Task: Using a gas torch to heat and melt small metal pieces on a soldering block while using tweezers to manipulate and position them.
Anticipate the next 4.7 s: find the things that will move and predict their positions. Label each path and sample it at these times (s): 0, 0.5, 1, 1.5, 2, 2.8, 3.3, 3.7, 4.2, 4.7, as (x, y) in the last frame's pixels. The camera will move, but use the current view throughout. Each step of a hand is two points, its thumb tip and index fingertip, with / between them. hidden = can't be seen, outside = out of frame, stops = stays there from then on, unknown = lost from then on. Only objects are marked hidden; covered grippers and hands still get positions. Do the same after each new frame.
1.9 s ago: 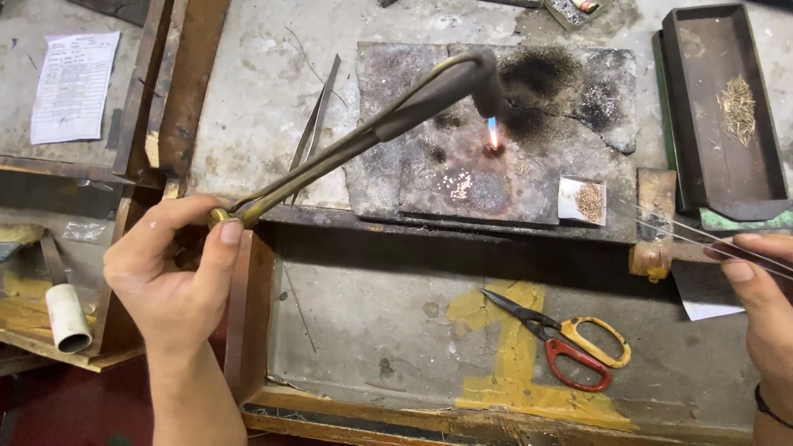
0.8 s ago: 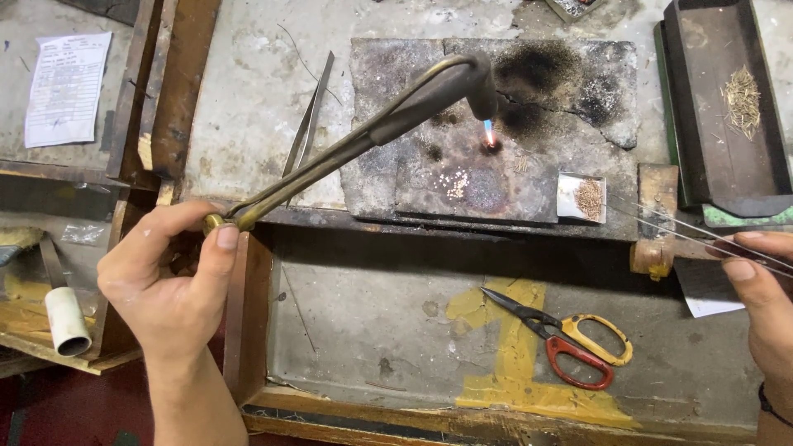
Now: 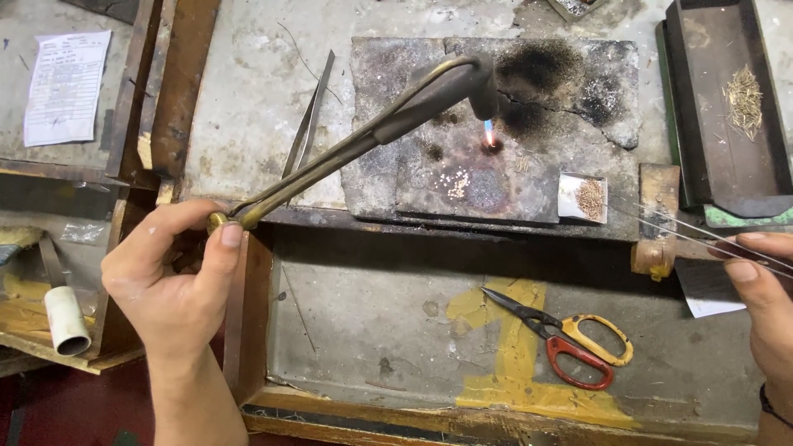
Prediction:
brass gas torch: (368, 136) (367, 136) (366, 137) (366, 136) (366, 136) (367, 146) (369, 153) (368, 148) (368, 142) (372, 142)
long steel tweezers: (725, 244) (725, 245) (726, 244) (724, 245) (726, 244) (672, 170) (649, 139) (691, 180) (670, 229) (666, 229)
right hand: (739, 260)/(745, 240) (736, 260)/(742, 239) (738, 260)/(744, 241) (738, 262)/(745, 241) (737, 261)/(742, 242) (641, 168)/(641, 154) (606, 145)/(606, 136) (643, 187)/(638, 166) (651, 221)/(656, 217) (651, 222)/(655, 217)

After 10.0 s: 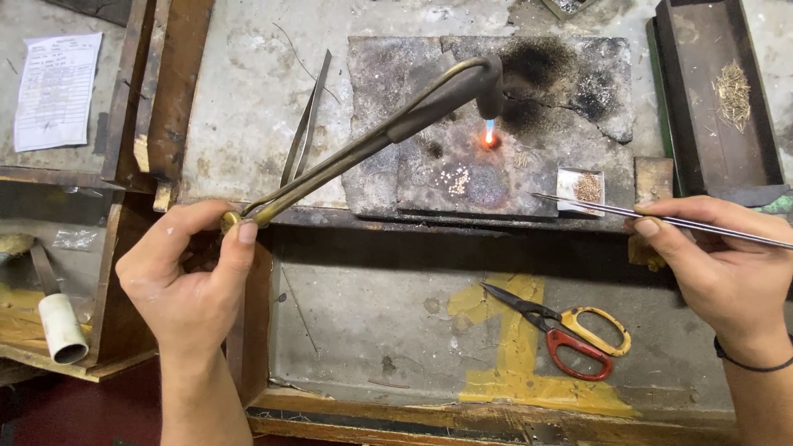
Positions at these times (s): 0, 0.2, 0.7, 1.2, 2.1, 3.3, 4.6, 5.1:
brass gas torch: (378, 138) (383, 140) (373, 136) (380, 137) (385, 138) (379, 136) (359, 128) (362, 129)
long steel tweezers: (665, 219) (665, 220) (666, 219) (666, 219) (666, 219) (666, 220) (620, 181) (615, 172)
left hand: (246, 219)/(232, 215) (251, 219)/(239, 215) (240, 218)/(230, 215) (245, 220)/(234, 214) (253, 218)/(239, 213) (249, 216)/(236, 212) (225, 217)/(213, 208) (226, 218)/(213, 214)
right hand: (644, 216)/(647, 206) (641, 214)/(645, 207) (642, 215)/(647, 205) (641, 214)/(647, 206) (640, 215)/(645, 206) (640, 215)/(645, 205) (589, 172)/(597, 163) (583, 161)/(594, 157)

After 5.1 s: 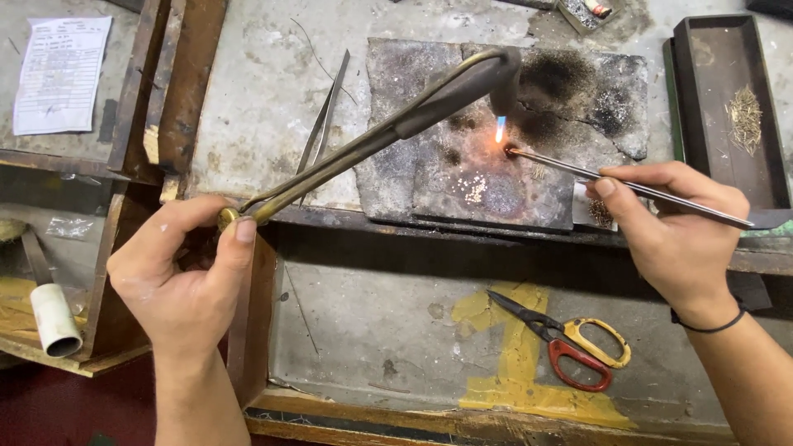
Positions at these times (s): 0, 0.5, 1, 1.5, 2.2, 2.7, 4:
brass gas torch: (385, 133) (388, 133) (393, 137) (409, 143) (408, 145) (405, 144) (392, 142)
long steel tweezers: (632, 188) (630, 181) (645, 184) (688, 264) (688, 260) (694, 263) (695, 260)
left hand: (245, 216)/(230, 211) (246, 215)/(230, 210) (251, 218)/(236, 210) (271, 217)/(255, 211) (275, 217)/(260, 211) (275, 215)/(262, 209) (261, 219)/(247, 211)
right hand: (601, 175)/(612, 172) (598, 170)/(609, 165) (613, 176)/(626, 167) (675, 257)/(685, 248) (688, 261)/(697, 252) (682, 257)/(687, 248) (680, 251)/(685, 244)

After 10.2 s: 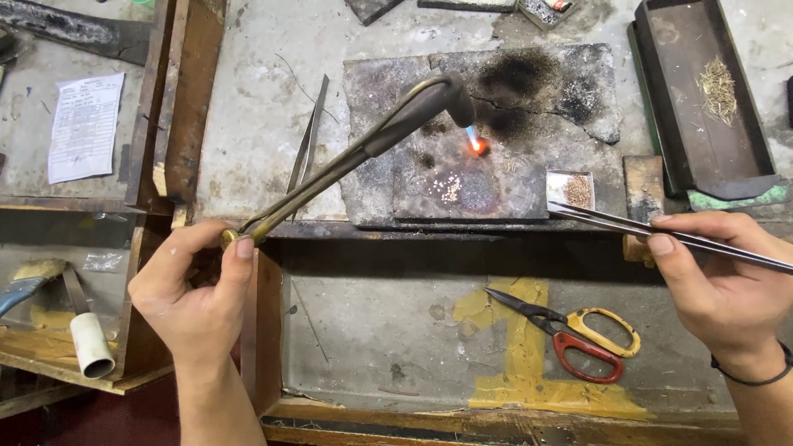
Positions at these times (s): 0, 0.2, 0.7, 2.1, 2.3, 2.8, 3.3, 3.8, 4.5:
brass gas torch: (357, 152) (358, 152) (358, 150) (358, 152) (354, 148) (353, 150) (269, 128) (272, 133) (287, 135)
long steel tweezers: (677, 237) (677, 236) (671, 233) (670, 233) (673, 234) (673, 231) (639, 204) (578, 189) (585, 191)
left hand: (243, 237)/(231, 230) (243, 236)/(233, 229) (245, 235)/(233, 227) (243, 237)/(232, 230) (236, 237)/(223, 226) (236, 237)/(224, 229) (164, 241)/(151, 233) (161, 241)/(151, 234) (174, 239)/(163, 232)
right hand: (659, 229)/(666, 222) (660, 229)/(666, 222) (658, 233)/(665, 220) (659, 233)/(665, 220) (661, 233)/(667, 222) (659, 231)/(669, 221) (601, 198)/(616, 190) (543, 182)/(552, 178) (547, 184)/(557, 182)

